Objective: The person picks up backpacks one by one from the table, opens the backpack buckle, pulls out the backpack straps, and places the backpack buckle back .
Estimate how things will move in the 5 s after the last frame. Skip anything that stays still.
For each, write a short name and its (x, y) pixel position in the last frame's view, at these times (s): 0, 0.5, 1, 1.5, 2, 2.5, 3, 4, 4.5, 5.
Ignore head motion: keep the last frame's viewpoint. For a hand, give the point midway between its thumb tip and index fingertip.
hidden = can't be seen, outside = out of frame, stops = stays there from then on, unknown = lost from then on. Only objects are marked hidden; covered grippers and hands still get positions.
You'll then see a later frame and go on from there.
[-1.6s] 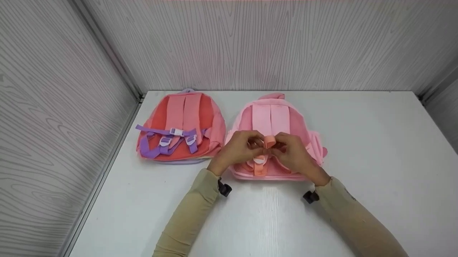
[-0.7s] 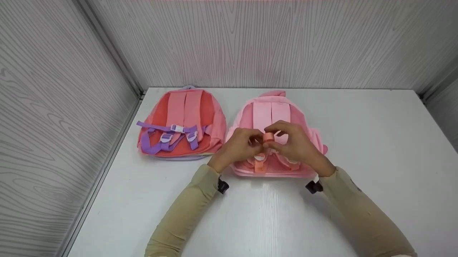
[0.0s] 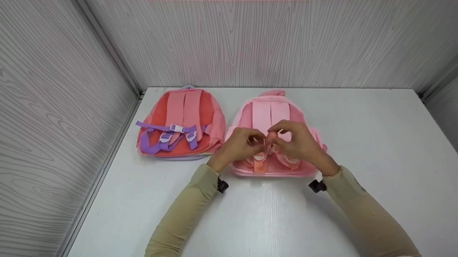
left hand: (264, 140) (263, 141) (264, 142) (263, 142) (263, 142) (263, 141) (265, 139) (270, 139) (272, 139) (277, 139)
right hand: (264, 135) (268, 134) (275, 134) (283, 136) (288, 137) (296, 134) (305, 131) (308, 132) stops

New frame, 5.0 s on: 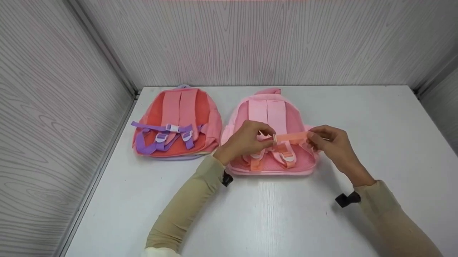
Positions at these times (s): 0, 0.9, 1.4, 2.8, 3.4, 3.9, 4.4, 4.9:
left hand: (273, 137) (280, 137) (283, 136) (291, 137) (294, 137) (298, 138) (301, 138) (305, 138)

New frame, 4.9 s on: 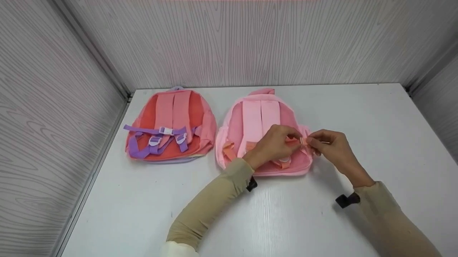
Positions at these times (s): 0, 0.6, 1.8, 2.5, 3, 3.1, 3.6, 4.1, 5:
left hand: (299, 138) (300, 138) (300, 139) (295, 141) (274, 135) (268, 134) (238, 137) (221, 146) (222, 155)
right hand: (303, 136) (303, 137) (304, 137) (305, 136) (307, 137) (307, 138) (310, 142) (308, 147) (305, 153)

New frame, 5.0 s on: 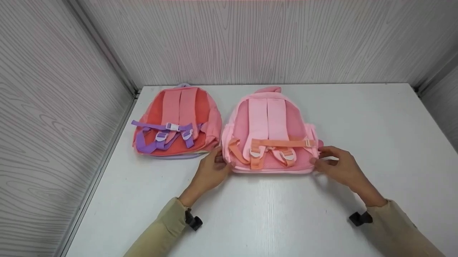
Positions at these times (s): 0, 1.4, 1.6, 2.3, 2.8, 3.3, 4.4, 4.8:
light pink backpack with orange straps: (270, 133) (291, 131) (296, 130) (314, 127) (326, 125) (337, 123) (357, 117) (358, 117)
left hand: (228, 152) (250, 150) (255, 148) (274, 146) (291, 146) (303, 145) (323, 137) (320, 134)
right hand: (311, 151) (339, 149) (343, 150) (357, 147) (373, 145) (385, 142) unknown

